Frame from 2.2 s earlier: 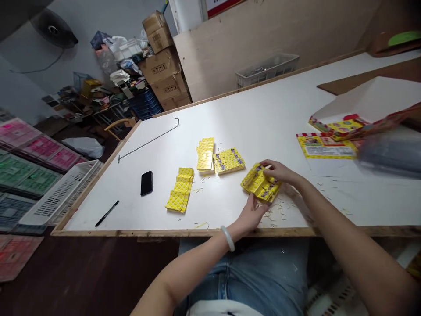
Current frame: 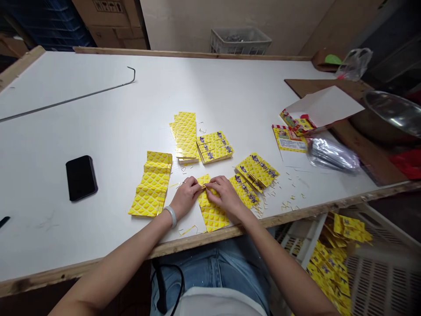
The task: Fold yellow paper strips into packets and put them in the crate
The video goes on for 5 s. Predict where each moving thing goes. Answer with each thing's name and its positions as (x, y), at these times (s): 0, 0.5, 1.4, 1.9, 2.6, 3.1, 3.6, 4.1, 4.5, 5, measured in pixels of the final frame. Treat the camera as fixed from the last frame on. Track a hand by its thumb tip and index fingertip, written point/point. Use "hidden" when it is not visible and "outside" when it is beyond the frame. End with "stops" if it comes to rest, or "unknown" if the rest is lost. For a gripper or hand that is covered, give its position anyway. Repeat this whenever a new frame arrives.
yellow patterned paper strip: (212, 205) (211, 206) (209, 198) (210, 197) (215, 202) (211, 211) (211, 215) (211, 216) (212, 217) (214, 218)
yellow slotted cartoon card: (242, 190) (242, 190) (242, 190) (242, 190) (238, 193) (210, 190) (207, 192) (205, 193) (208, 195) (212, 198)
left hand: (202, 190)/(201, 192) (201, 190)/(202, 192) (210, 204)/(208, 207) (209, 205)/(206, 207) (208, 190)/(203, 173) (201, 188)/(202, 190) (198, 190)/(199, 192) (196, 191)/(197, 191) (201, 196)/(212, 185) (214, 211)/(218, 193)
right hand: (208, 190)/(203, 187) (204, 186)/(205, 187) (215, 206)/(211, 204) (211, 200)/(213, 201) (244, 187)/(249, 186) (215, 186)/(216, 191) (212, 192)/(210, 194) (212, 191)/(209, 193) (211, 191)/(208, 190) (221, 210)/(223, 205)

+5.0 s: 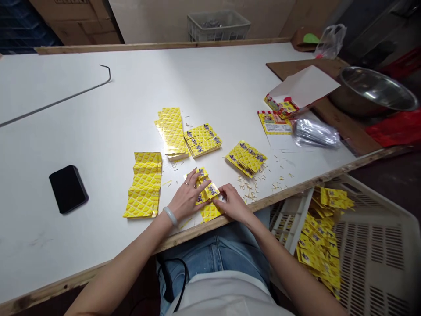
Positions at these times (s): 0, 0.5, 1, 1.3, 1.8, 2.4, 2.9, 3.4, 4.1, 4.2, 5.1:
yellow patterned paper strip: (209, 207) (208, 199) (219, 193) (220, 201) (227, 218) (258, 231) (256, 229) (243, 219) (213, 194) (213, 194) (208, 193)
yellow slotted cartoon card: (205, 190) (203, 186) (206, 181) (202, 192) (206, 211) (242, 229) (239, 225) (229, 209) (215, 195) (214, 194) (208, 193)
left hand: (209, 202)/(210, 184) (205, 200)/(205, 178) (198, 177)/(202, 176) (203, 198)/(200, 180) (200, 208)/(204, 197) (224, 206)/(228, 215) (225, 203)/(226, 214) (219, 196)/(224, 202) (210, 191)/(214, 188) (208, 197)/(215, 189) (199, 194)/(207, 186)
right hand: (215, 199)/(217, 194) (210, 187)/(212, 186) (222, 182)/(220, 167) (226, 189)/(230, 163) (236, 202)/(235, 174) (261, 217)/(259, 201) (261, 215)/(257, 201) (260, 189)/(243, 180) (221, 200)/(221, 192) (220, 200)/(217, 192) (217, 197)/(211, 192)

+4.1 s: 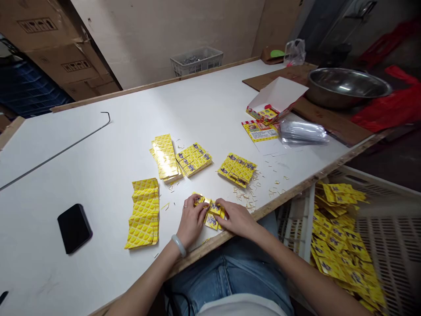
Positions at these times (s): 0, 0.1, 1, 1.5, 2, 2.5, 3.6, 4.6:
yellow patterned paper strip: (209, 212) (209, 211) (205, 211) (200, 208) (199, 209) (205, 216) (204, 215) (209, 207)
yellow slotted cartoon card: (211, 212) (210, 211) (205, 211) (199, 209) (199, 209) (201, 214) (203, 207) (209, 206)
left hand: (206, 209)/(210, 205) (205, 215)/(210, 206) (196, 213)/(202, 204) (187, 204)/(191, 204) (190, 205)/(192, 209) (196, 215)/(192, 205) (193, 208)/(196, 201) (207, 231)/(213, 226)
right hand: (218, 216)/(217, 207) (218, 216)/(214, 209) (214, 214)/(208, 209) (202, 215)/(201, 204) (200, 214)/(197, 201) (211, 203)/(206, 190) (211, 204)/(206, 197) (222, 210)/(222, 205)

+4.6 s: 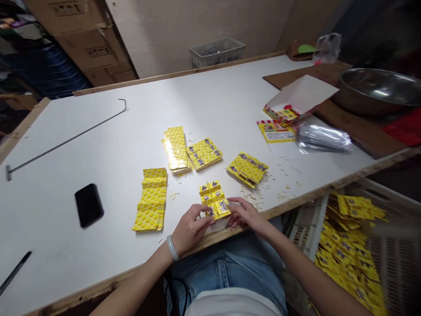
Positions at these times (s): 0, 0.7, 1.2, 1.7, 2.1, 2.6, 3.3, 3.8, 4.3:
yellow patterned paper strip: (215, 202) (354, 253) hidden hidden hidden hidden hidden hidden hidden
yellow slotted cartoon card: (215, 201) (354, 253) hidden hidden hidden hidden hidden hidden hidden
yellow patterned paper strip: (151, 200) (151, 200) (151, 200) (152, 200) (194, 205) (206, 194) stops
yellow slotted cartoon card: (248, 168) (248, 168) (248, 168) (248, 168) (244, 170) (232, 172) (234, 178) (240, 185) (228, 199)
right hand: (228, 206)/(228, 202) (377, 268)/(377, 268) (264, 170)/(263, 165) (246, 167)/(241, 165) (244, 167)/(242, 164) (239, 169)/(234, 168) (233, 184)/(242, 171) (250, 183)/(233, 175) (229, 196)/(227, 199)

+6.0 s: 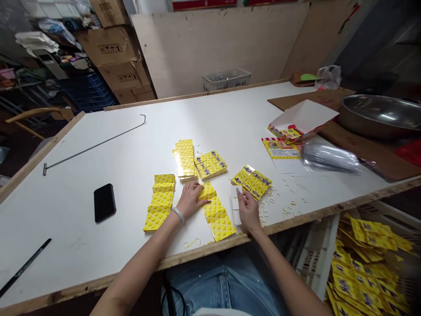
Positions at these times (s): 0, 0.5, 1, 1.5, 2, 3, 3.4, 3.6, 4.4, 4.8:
yellow patterned paper strip: (216, 212) (213, 211) (216, 210) (217, 212) (218, 211) (220, 211) (217, 208) (217, 209) (215, 203) (218, 205)
yellow slotted cartoon card: (236, 206) (218, 205) (220, 194) (218, 195) (217, 192) (217, 194) (223, 192) stops
left hand: (208, 198)/(205, 188) (208, 194)/(208, 197) (208, 194)/(210, 193) (208, 195)/(212, 195) (208, 195)/(211, 194) (207, 195)/(207, 197) (194, 196)/(198, 184) (218, 213)/(217, 202) (218, 205)/(216, 207) (216, 208)/(217, 207)
right hand: (238, 193)/(238, 198) (216, 195)/(217, 199) (220, 180)/(222, 188) (217, 182)/(220, 189) (217, 181)/(219, 189) (217, 181)/(219, 188) (224, 179)/(223, 187) stops

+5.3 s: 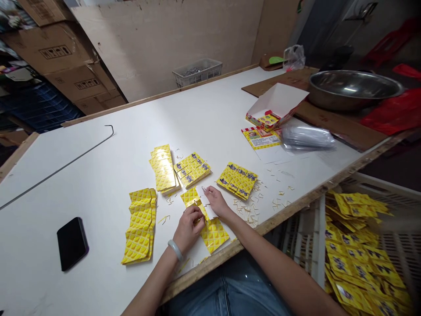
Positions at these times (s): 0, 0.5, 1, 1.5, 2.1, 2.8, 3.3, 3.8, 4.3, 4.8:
yellow patterned paper strip: (207, 221) (206, 222) (207, 221) (206, 222) (206, 221) (208, 220) (206, 222) (204, 223) (201, 214) (201, 214)
yellow slotted cartoon card: (207, 203) (208, 203) (208, 203) (208, 203) (209, 201) (205, 203) (204, 203) (203, 203) (199, 198) (199, 199)
left hand: (203, 218)/(206, 222) (205, 223)/(207, 220) (203, 218)/(206, 222) (200, 212)/(202, 216) (183, 213)/(180, 200) (196, 201)/(199, 204) (195, 202)/(197, 204) (208, 224)/(200, 213) (200, 212)/(202, 215) (199, 213)/(203, 214)
right hand: (204, 189)/(207, 195) (205, 188)/(207, 195) (204, 188)/(207, 195) (204, 189)/(207, 195) (204, 189)/(207, 195) (199, 193)/(203, 194) (197, 194)/(197, 191) (200, 199)/(198, 195) (202, 200)/(198, 196) (203, 201)/(196, 192)

